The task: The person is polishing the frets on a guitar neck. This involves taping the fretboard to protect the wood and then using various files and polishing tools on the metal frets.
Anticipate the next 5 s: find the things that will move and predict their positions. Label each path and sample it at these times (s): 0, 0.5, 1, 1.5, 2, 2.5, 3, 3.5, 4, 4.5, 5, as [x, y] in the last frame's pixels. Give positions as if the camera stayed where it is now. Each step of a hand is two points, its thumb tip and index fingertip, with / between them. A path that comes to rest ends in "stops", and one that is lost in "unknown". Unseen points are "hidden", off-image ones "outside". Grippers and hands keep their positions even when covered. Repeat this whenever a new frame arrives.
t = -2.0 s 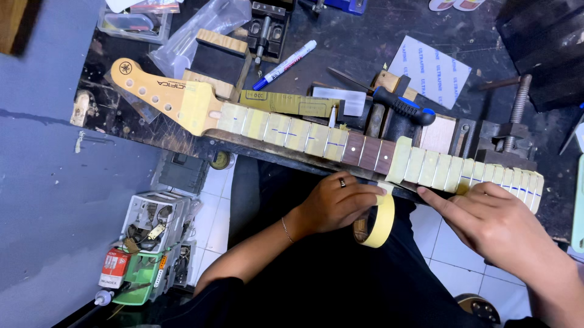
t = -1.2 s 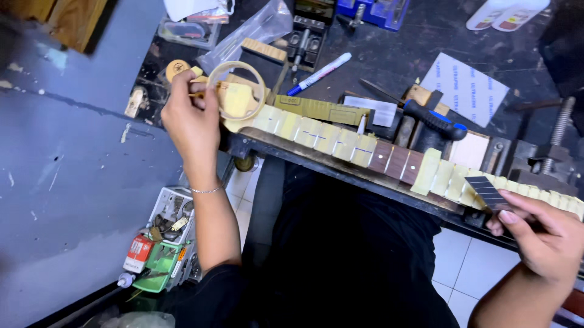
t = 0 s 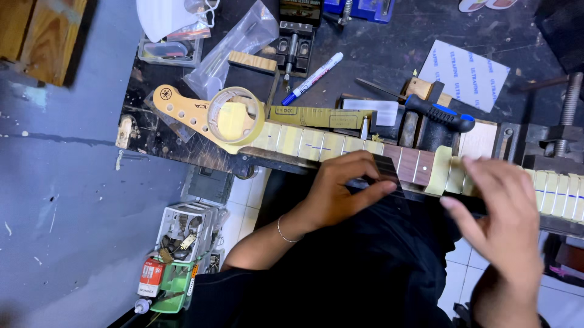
steel snap-off cutter blade: [389, 179] [467, 142] [516, 96] [491, 70] [485, 69] [486, 69] [486, 66] [492, 65] [498, 68] [496, 69] [494, 66]
left hand: [393, 187]/[377, 189] [465, 150]/[450, 152] [520, 96]/[483, 106] [495, 70]/[462, 87] [489, 67]/[458, 85] [489, 64]/[456, 83] [490, 63]/[459, 82] [495, 58]/[462, 80] [495, 57]/[475, 78] [490, 55]/[473, 75] [494, 57]/[469, 78]
right hand: [441, 205]/[464, 160] [437, 191]/[464, 176] [442, 187]/[448, 145] [440, 185]/[444, 137] [446, 166]/[439, 145] [448, 163]/[432, 145] [445, 171]/[433, 144] [446, 170]/[433, 146] [448, 174]/[438, 139] [446, 189]/[446, 127] [446, 186]/[438, 131]

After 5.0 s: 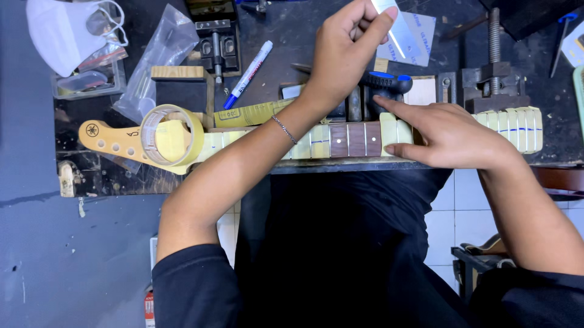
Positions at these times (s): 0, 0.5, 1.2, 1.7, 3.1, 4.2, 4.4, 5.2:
steel snap-off cutter blade: [396, 24] [390, 18] [424, 63] [445, 71] [396, 80] [394, 82] stops
left hand: [393, 15]/[378, 41] [391, 13]/[377, 43] [429, 65]/[408, 80] [428, 57]/[421, 59] [380, 163]/[367, 148] [380, 161]/[381, 147] [383, 163]/[386, 155] [384, 162]/[385, 150]
right hand: [393, 151]/[374, 98] [386, 168]/[375, 95] [417, 108]/[436, 57] [426, 110]/[467, 41] [394, 130]/[384, 93] [397, 155]/[379, 85] stops

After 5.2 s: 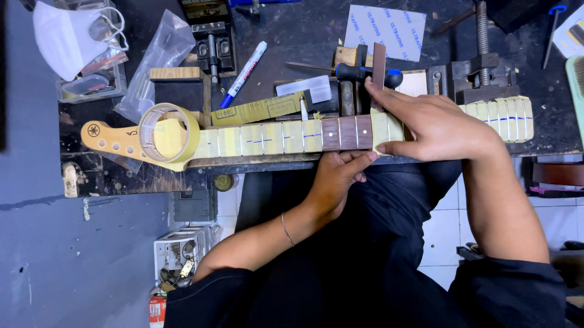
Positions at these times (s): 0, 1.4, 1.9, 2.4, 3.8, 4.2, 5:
steel snap-off cutter blade: [378, 76] [381, 65] [384, 59] hidden [413, 82] [419, 78] [398, 133]
left hand: [375, 155]/[376, 143] [380, 183]/[385, 177] [393, 110]/[394, 106] [398, 36]/[392, 36] [403, 39]/outside [406, 50]/[402, 31] [387, 98]/[387, 86]
right hand: [384, 149]/[367, 83] [382, 127]/[369, 72] [392, 119]/[394, 112] [384, 122]/[373, 78] [418, 104]/[410, 100] [414, 93]/[415, 84] [401, 142]/[402, 118]

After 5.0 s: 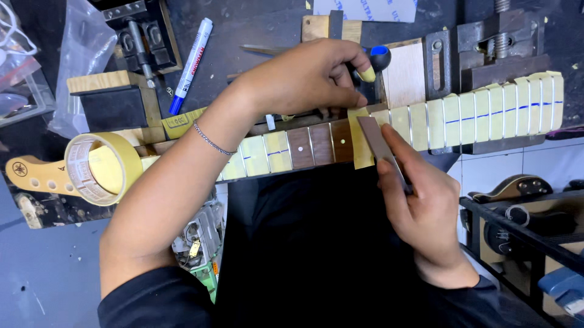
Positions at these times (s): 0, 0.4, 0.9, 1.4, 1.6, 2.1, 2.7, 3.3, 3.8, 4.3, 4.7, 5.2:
steel snap-off cutter blade: [381, 150] [376, 150] [370, 150] [367, 151] [366, 151] [361, 146] [363, 151] [372, 175] [348, 198] [376, 183] stops
left hand: [365, 103]/[366, 82] [361, 106]/[368, 74] [357, 106]/[365, 76] [358, 110]/[367, 75] [359, 108]/[366, 75] [359, 108]/[368, 75] [359, 108]/[367, 75] [360, 109]/[369, 76] [362, 109]/[367, 73] [363, 104]/[364, 71] [372, 120]/[379, 82] [369, 118]/[375, 84]
right hand: [385, 165]/[387, 129] [381, 164]/[383, 128] [374, 166]/[375, 132] [371, 164]/[376, 133] [372, 165]/[376, 133] [369, 163]/[369, 132] [369, 171]/[370, 141] [380, 194]/[377, 165] [366, 225]/[351, 194] [388, 203]/[383, 177] [397, 210]/[389, 186] [390, 203]/[385, 178]

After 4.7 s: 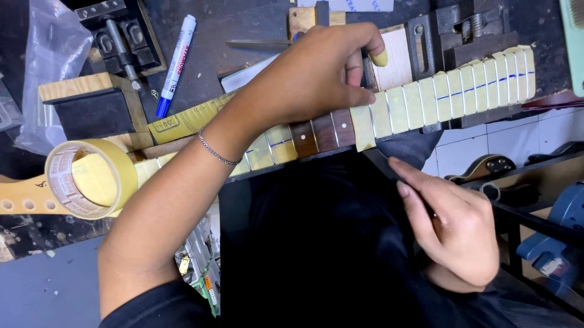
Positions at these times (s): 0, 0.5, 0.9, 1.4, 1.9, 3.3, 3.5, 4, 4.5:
steel snap-off cutter blade: [384, 167] [384, 164] [375, 162] [418, 185] [442, 178] [383, 164] [382, 168] [378, 164] [380, 161]
left hand: [372, 102]/[377, 63] [369, 100]/[372, 66] [366, 101]/[368, 69] [344, 139]/[418, 110] [350, 146]/[391, 136] [332, 74]/[367, 52] [333, 71]/[365, 47] [322, 58]/[352, 40] [321, 55]/[350, 45]
right hand: [405, 186]/[395, 164] [399, 179]/[391, 156] [395, 185]/[384, 160] [435, 194]/[420, 170] [450, 180]/[444, 155] [382, 175]/[382, 141] [381, 182]/[383, 148] [379, 179]/[383, 144] [381, 175]/[385, 138]

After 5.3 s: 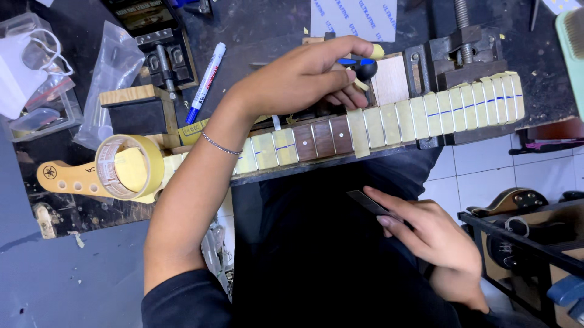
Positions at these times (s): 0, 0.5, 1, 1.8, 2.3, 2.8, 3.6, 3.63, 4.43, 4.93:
roll of yellow masking tape: [129, 167] [129, 167] [129, 167] [129, 167] [129, 167] [129, 167] [129, 167] [129, 167] [142, 152] [321, 200]
steel snap-off cutter blade: [372, 206] [373, 157] [364, 161] [364, 174] stops
thin masking tape offcut: [360, 85] [357, 100] [352, 109] [333, 59] [346, 62] [361, 65] [390, 170] [391, 168] hidden hidden
left hand: [352, 73]/[379, 63] [350, 90]/[378, 75] [340, 94]/[359, 63] [324, 56]/[361, 45] [327, 52]/[355, 42] [365, 62]/[367, 34] [376, 186]/[381, 137] [363, 195]/[368, 149] [160, 197]/[134, 176] [286, 210]/[296, 205]
right hand: [387, 219]/[369, 187] [371, 161]/[365, 142] [359, 157]/[355, 158] [363, 154]/[361, 113] [352, 159]/[354, 115] [349, 163]/[354, 113] [405, 157]/[401, 154] [424, 158]/[415, 161] [555, 96]/[544, 74] [332, 245]/[327, 226]

